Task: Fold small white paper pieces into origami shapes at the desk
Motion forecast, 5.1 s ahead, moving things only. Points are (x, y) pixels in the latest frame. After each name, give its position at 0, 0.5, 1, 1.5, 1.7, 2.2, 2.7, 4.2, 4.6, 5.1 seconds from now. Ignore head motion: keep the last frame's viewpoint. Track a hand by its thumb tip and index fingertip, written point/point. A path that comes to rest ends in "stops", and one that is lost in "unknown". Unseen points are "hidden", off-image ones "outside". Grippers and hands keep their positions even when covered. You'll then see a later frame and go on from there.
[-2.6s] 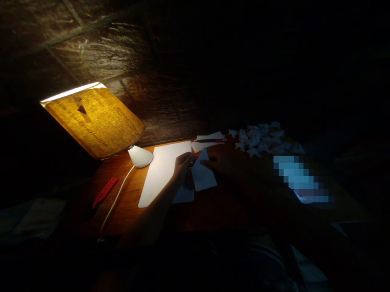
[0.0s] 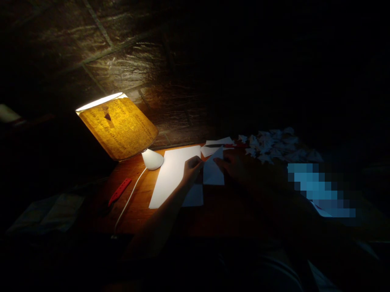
small folded white paper: (213, 170) (212, 167) (213, 184) (213, 187) (214, 185) (214, 186) (214, 186) (213, 181) (215, 176) (215, 174)
left hand: (205, 163)/(201, 167) (204, 160)/(199, 165) (210, 162)/(203, 168) (206, 162)/(200, 166) (203, 161)/(199, 166) (203, 160)/(199, 165) (203, 159)/(200, 165) (216, 166)/(206, 172) (214, 166)/(205, 172) (210, 165)/(204, 169)
right hand: (214, 158)/(221, 164) (213, 159)/(221, 165) (209, 175)/(212, 176) (208, 176)/(209, 178) (207, 175)/(207, 177) (207, 175)/(207, 177) (208, 175)/(211, 178) (219, 156)/(222, 160) (222, 152)/(226, 158) (225, 150)/(227, 155)

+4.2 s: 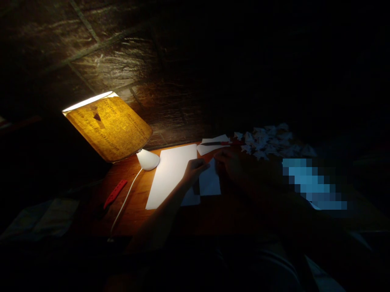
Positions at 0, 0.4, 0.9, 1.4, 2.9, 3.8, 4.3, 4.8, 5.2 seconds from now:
small folded white paper: (210, 179) (212, 174) (211, 172) (209, 161) (210, 170) (214, 176) (214, 179) (214, 183) (213, 182)
left hand: (212, 165)/(202, 171) (210, 165)/(202, 171) (207, 163)/(201, 168) (204, 157)/(199, 163) (202, 159)/(201, 162) (203, 158)/(203, 164) (204, 158)/(201, 166) stops
right hand: (215, 154)/(218, 158) (218, 150)/(222, 156) (220, 148)/(223, 153) (218, 155)/(215, 157) (211, 160)/(209, 156) (209, 163)/(209, 161) (206, 164)/(210, 166) (204, 167)/(211, 170) (204, 168)/(211, 171)

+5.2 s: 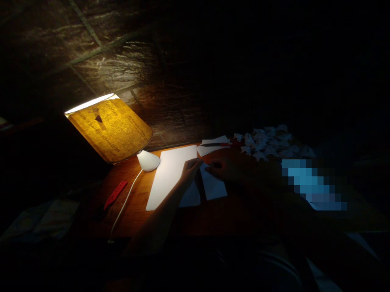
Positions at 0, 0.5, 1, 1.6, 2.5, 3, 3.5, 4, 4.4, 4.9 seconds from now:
small folded white paper: (213, 183) (213, 183) (212, 183) (213, 184) (212, 183) (211, 181) (210, 177) (210, 182) (205, 179) (204, 172)
left hand: (205, 159)/(198, 169) (205, 159)/(198, 169) (205, 159)/(197, 169) (206, 159)/(198, 169) (206, 159)/(197, 169) (202, 157)/(197, 167) (201, 157)/(195, 166) (203, 159)/(197, 168) (195, 155)/(189, 164) (189, 151)/(193, 158)
right hand: (204, 169)/(211, 172) (204, 169)/(210, 171) (204, 169)/(210, 171) (204, 169)/(210, 172) (204, 169)/(210, 172) (205, 167)/(211, 172) (206, 165)/(211, 171) (206, 169)/(211, 171) (206, 167)/(209, 170) (205, 170)/(204, 163)

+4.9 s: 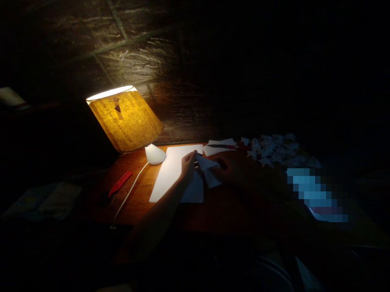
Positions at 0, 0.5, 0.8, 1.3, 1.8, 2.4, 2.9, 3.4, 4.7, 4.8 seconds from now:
small folded white paper: (210, 170) (213, 168) (211, 169) (207, 166) (214, 155) (217, 162) (217, 167) (219, 172) (216, 174) (216, 173)
left hand: (198, 149)/(200, 156) (211, 160)/(208, 157) (212, 160)/(207, 160) (204, 157)/(197, 159) (209, 162)/(204, 157) (207, 156)/(209, 158) (215, 164)/(211, 165) stops
right hand: (211, 169)/(210, 163) (215, 160)/(213, 165) (213, 161)/(215, 169) (214, 168)/(213, 168) (220, 155)/(221, 157) (216, 163)/(220, 164) (220, 158)/(225, 162) (218, 160)/(222, 159) (210, 169)/(216, 165) (212, 166)/(216, 163)

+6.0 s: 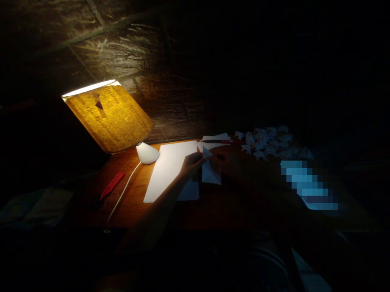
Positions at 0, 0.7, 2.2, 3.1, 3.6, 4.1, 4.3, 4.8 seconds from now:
small folded white paper: (211, 168) (214, 174) (212, 177) (212, 179) (212, 181) (211, 172) (209, 167) (208, 167)
left hand: (209, 159)/(206, 162) (212, 165)/(206, 171) (213, 166)/(204, 170) (214, 168)/(204, 171) (214, 171)/(205, 173) (210, 163)/(202, 167) (208, 160)/(200, 165) (207, 158)/(199, 164)

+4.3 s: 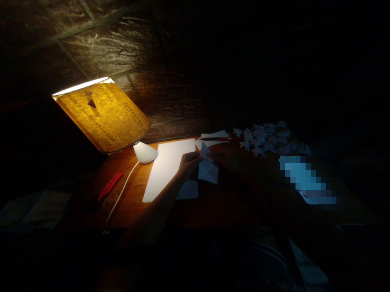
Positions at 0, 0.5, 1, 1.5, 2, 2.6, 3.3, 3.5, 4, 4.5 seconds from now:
right hand: (207, 154)/(214, 162) (206, 155)/(212, 163) (206, 157)/(210, 164) (203, 162)/(206, 167) (203, 161)/(210, 168) (205, 161)/(208, 163) (207, 160)/(209, 161) (208, 161)/(210, 163) (204, 157)/(206, 158) (205, 158)/(209, 160)

